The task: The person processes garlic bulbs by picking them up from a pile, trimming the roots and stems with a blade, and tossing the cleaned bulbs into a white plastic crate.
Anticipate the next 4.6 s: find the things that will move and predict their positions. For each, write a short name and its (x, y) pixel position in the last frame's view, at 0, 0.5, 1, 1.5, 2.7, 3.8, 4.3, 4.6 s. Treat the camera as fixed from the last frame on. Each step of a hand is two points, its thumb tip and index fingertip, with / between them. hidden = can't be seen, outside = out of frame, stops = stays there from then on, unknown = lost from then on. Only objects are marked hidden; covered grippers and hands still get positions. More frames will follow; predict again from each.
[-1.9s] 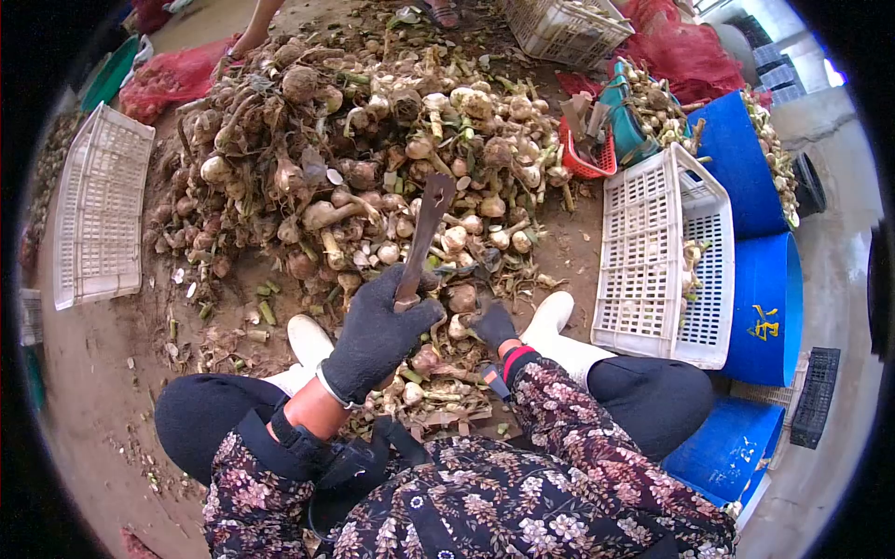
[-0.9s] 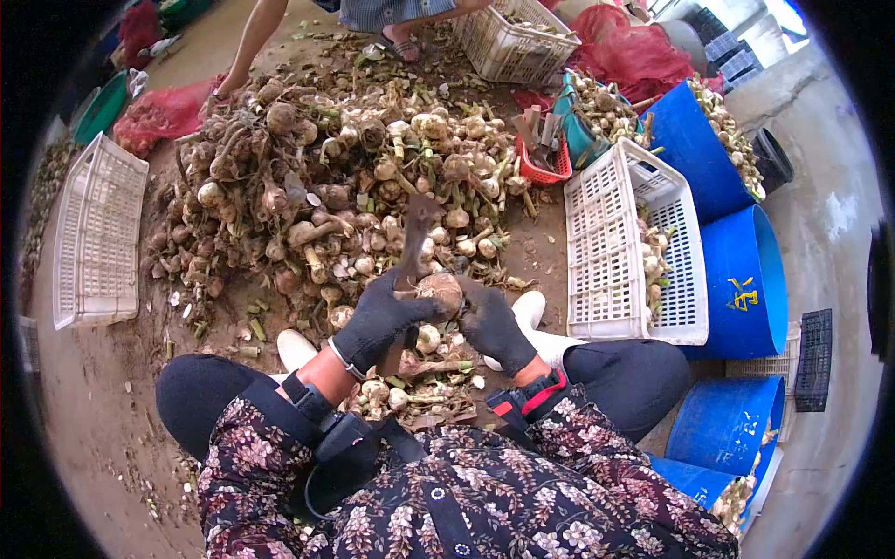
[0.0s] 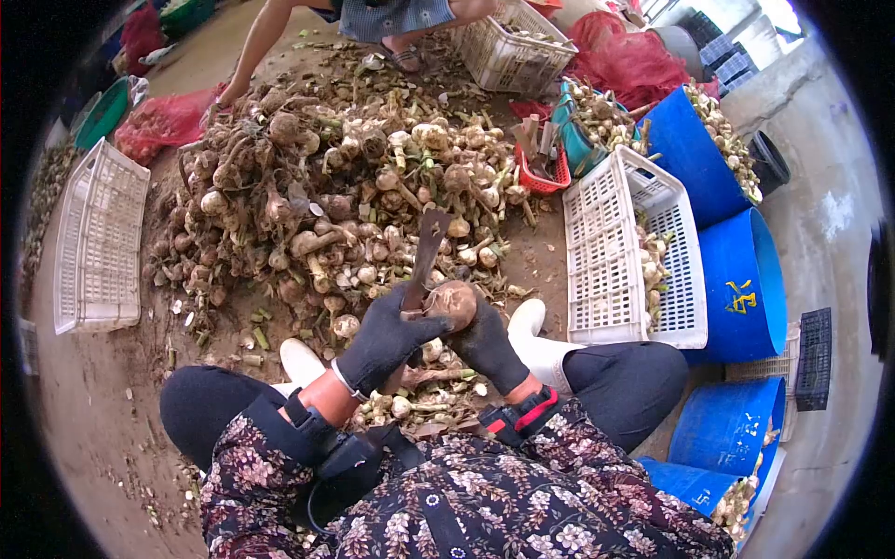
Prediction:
wide metal blade with wooden handle: (421, 268) (461, 320) (460, 335) (453, 338) (436, 321) (413, 267) (383, 257) (384, 254)
brown garlic bulb: (450, 303) (463, 300) (472, 309) (470, 312) (460, 331) (677, 263) hidden hidden
white garlic bulb: (487, 257) (487, 257) (487, 257) (487, 257) (487, 257) (487, 257) (478, 265) (472, 270)
left hand: (448, 322)/(436, 298) (429, 331)/(423, 321) (429, 339)/(433, 314) (423, 325)/(426, 308) (443, 339)/(442, 309) (420, 309)/(407, 304) (407, 299)/(399, 292) (406, 297)/(398, 288)
right hand: (435, 330)/(440, 291) (469, 302)/(444, 297) (458, 343)/(456, 315) (450, 343)/(453, 313) (455, 304)/(448, 296) (681, 258)/(662, 248) (473, 263)/(468, 240) (471, 272)/(466, 252)

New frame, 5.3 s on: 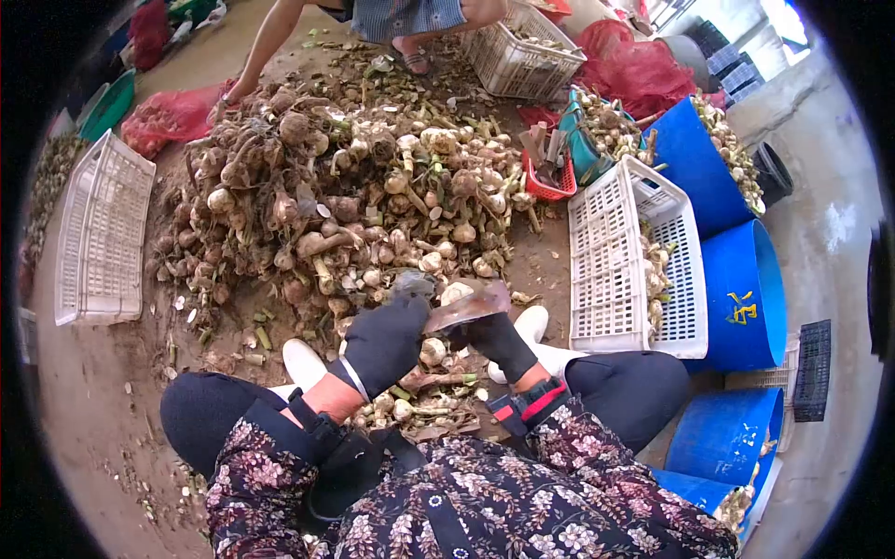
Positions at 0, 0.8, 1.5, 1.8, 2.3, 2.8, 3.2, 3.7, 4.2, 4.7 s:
wide metal blade with wooden handle: (450, 313) (375, 280) (430, 279) (436, 286) (427, 278) (419, 285) (416, 275) (414, 282) (445, 306) (444, 326)
white garlic bulb: (456, 296) (473, 320) (495, 272) (499, 271) (479, 284) (678, 252) hidden hidden hidden hidden
white garlic bulb: (482, 267) (482, 267) (482, 267) (482, 267) (482, 267) (482, 267) (485, 271) (487, 274) (444, 285) (444, 307)
left hand: (416, 327)/(418, 313) (372, 306)/(366, 295) (439, 324)/(428, 314) (446, 327)/(427, 317) (433, 319)/(420, 305) (435, 322)/(425, 320) (438, 315)/(429, 310) (433, 317)/(421, 310) (411, 325)/(412, 305) (406, 332)/(406, 315)
right hand: (450, 332)/(450, 301) (452, 348)/(460, 295) (487, 286)/(488, 264) (494, 287)/(489, 265) (471, 297)/(464, 274) (678, 246)/(660, 227) (479, 259)/(476, 245) (482, 289)/(492, 273) (437, 307)/(431, 279) (440, 332)/(432, 308)

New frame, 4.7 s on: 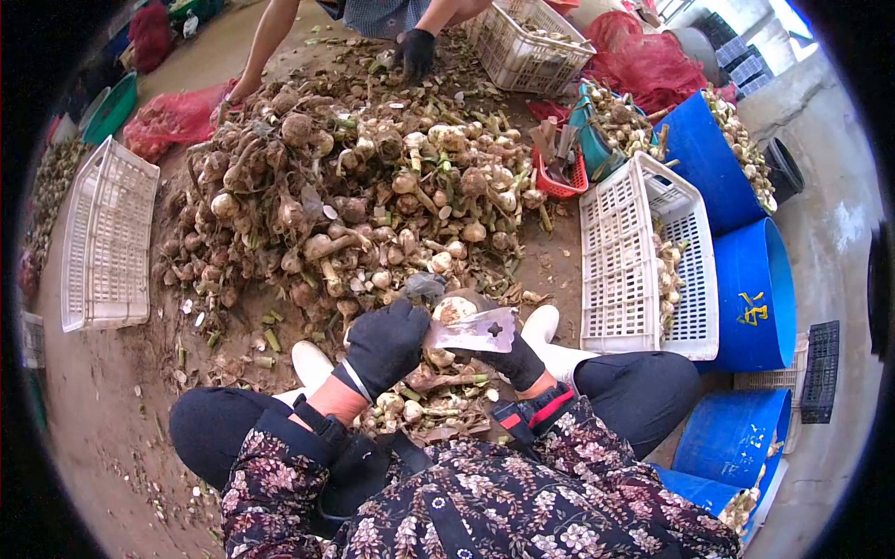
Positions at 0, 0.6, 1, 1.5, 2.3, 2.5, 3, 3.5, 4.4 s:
wide metal blade with wooden handle: (454, 334) (400, 252) (421, 270) (453, 320) (428, 271) (414, 266) (406, 272) (443, 294) (428, 280)
white garlic bulb: (454, 313) (492, 307) (455, 312) (471, 336) (701, 270) hidden hidden hidden hidden
pale garlic bulb with stem: (473, 232) (473, 232) (473, 232) (473, 232) (473, 232) (473, 232) (470, 240) (455, 306) (505, 317)
left hand: (415, 339)/(416, 323) (406, 294)/(398, 292) (457, 329)/(443, 301) (443, 345)/(439, 322) (444, 322)/(433, 319) (436, 311)/(426, 309) (429, 306)/(420, 306) (437, 327)/(425, 316) (436, 329)/(425, 317)
right hand: (450, 338)/(442, 313) (470, 350)/(477, 292) (459, 338)/(466, 269) (466, 321)/(464, 321) (683, 246)/(662, 232) (533, 228)/(530, 222) (466, 238)/(476, 231) (458, 289)/(462, 284) (510, 300)/(513, 285)

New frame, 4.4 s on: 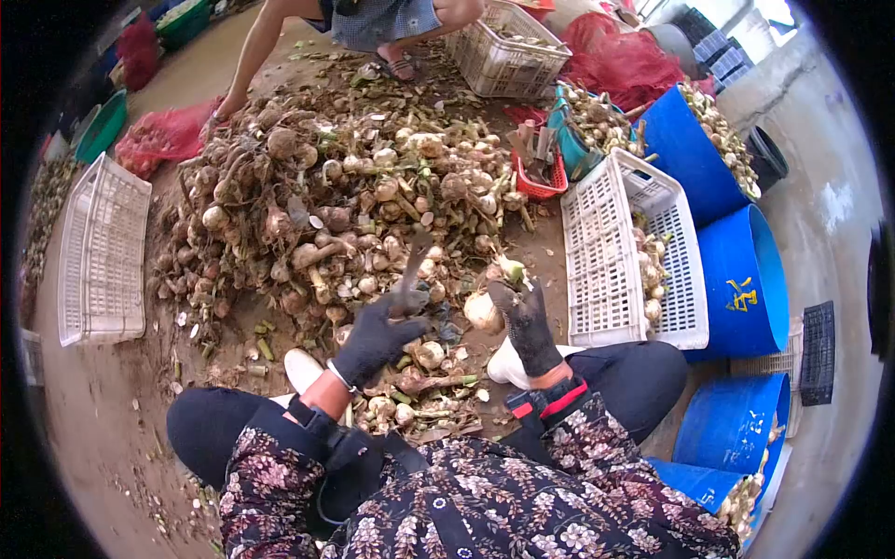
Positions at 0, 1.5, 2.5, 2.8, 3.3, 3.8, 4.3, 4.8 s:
wide metal blade with wooden handle: (408, 279) (465, 337) (410, 284) (384, 262) (309, 255) (405, 287) (455, 346) (441, 351)
pale garlic bulb with stem: (482, 310) (456, 316) (577, 269) (662, 289) hidden hidden hidden hidden
large white garlic bulb: (429, 355) (429, 355) (429, 355) (429, 355) (426, 363) (434, 315) (452, 316) (450, 325)
left hand: (418, 326)/(407, 315) (425, 342)/(427, 334) (395, 310)/(383, 293) (392, 308)/(374, 284) (326, 280)/(324, 265) (377, 313)/(371, 289) (420, 358)/(412, 346) (416, 355)/(410, 340)
right hand: (486, 293)/(489, 280) (445, 342)/(444, 317) (537, 316)/(538, 305) (589, 264)/(577, 261) (422, 365)/(440, 354) (432, 333)/(434, 310) (448, 335)/(442, 314) (438, 355)/(438, 328)

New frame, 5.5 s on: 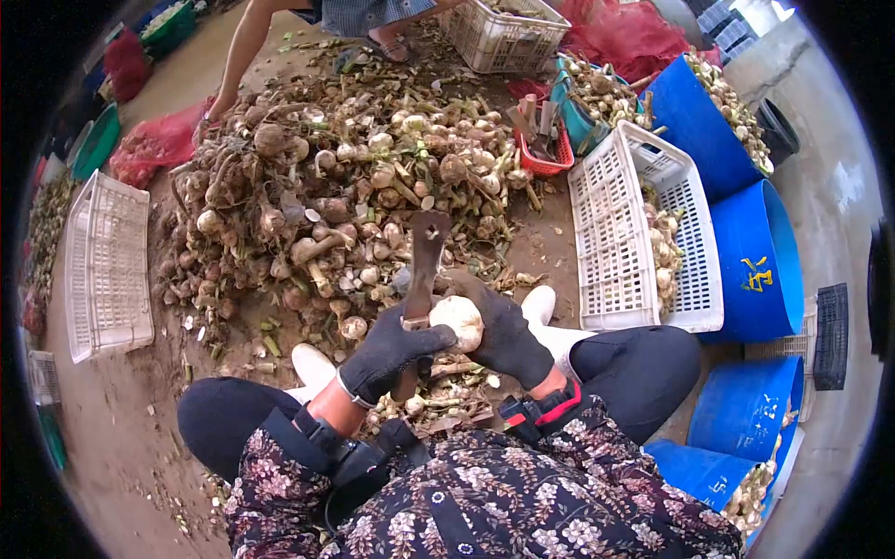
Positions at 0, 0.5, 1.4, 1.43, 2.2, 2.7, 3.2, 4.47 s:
wide metal blade with wooden handle: (421, 279) (435, 319) (386, 257) (381, 255) (352, 259) (431, 319) (447, 330) (389, 289)
large white garlic bulb: (456, 323) (456, 330) (689, 250) (682, 255) hidden hidden hidden hidden
brown garlic bulb with long stem: (415, 368) (415, 368) (415, 368) (415, 368) (413, 356) (464, 300) (462, 302) (461, 388)
left hand: (453, 334)/(447, 310) (440, 344)/(433, 320) (403, 311)/(394, 298) (401, 307)/(393, 295) (368, 306)/(355, 295) (416, 341)/(404, 326) (413, 356)/(409, 338) (376, 324)/(375, 303)
right hand: (444, 338)/(450, 280) (454, 320)/(447, 305) (557, 320)/(555, 311) (539, 325)/(538, 315) (419, 360)/(424, 346) (447, 327)/(448, 308) (447, 325)/(441, 318) (432, 391)/(423, 375)

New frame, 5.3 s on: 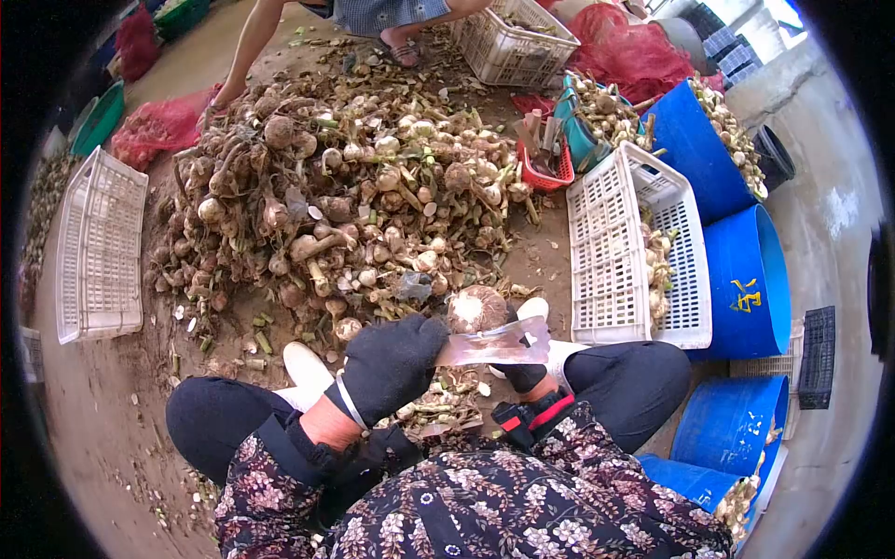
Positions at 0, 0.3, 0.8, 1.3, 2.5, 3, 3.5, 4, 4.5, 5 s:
wide metal blade with wooden handle: (475, 347) (476, 355) (462, 340) (424, 268) (447, 317) (431, 300) (315, 225) (245, 253) (222, 285) (228, 297)
brown garlic bulb with long stem: (477, 312) (481, 319) (487, 326) (493, 335) (480, 353) (618, 268) hidden hidden hidden hidden
left hand: (430, 358)/(432, 340) (432, 359)/(433, 341) (428, 342)/(427, 327) (445, 314)/(438, 298) (430, 341)/(423, 324) (430, 349)/(420, 342) (352, 257)/(348, 248) (293, 274)/(290, 264) (264, 294)/(260, 279) (269, 308)/(264, 289)
right hand: (464, 337)/(459, 315) (479, 344)/(459, 320) (462, 344)/(468, 328) (457, 342)/(453, 323) (458, 346)/(448, 330) (633, 265)/(620, 257) (447, 290)/(445, 278) (364, 406)/(346, 390) (375, 405)/(358, 400) (473, 302)/(458, 292)

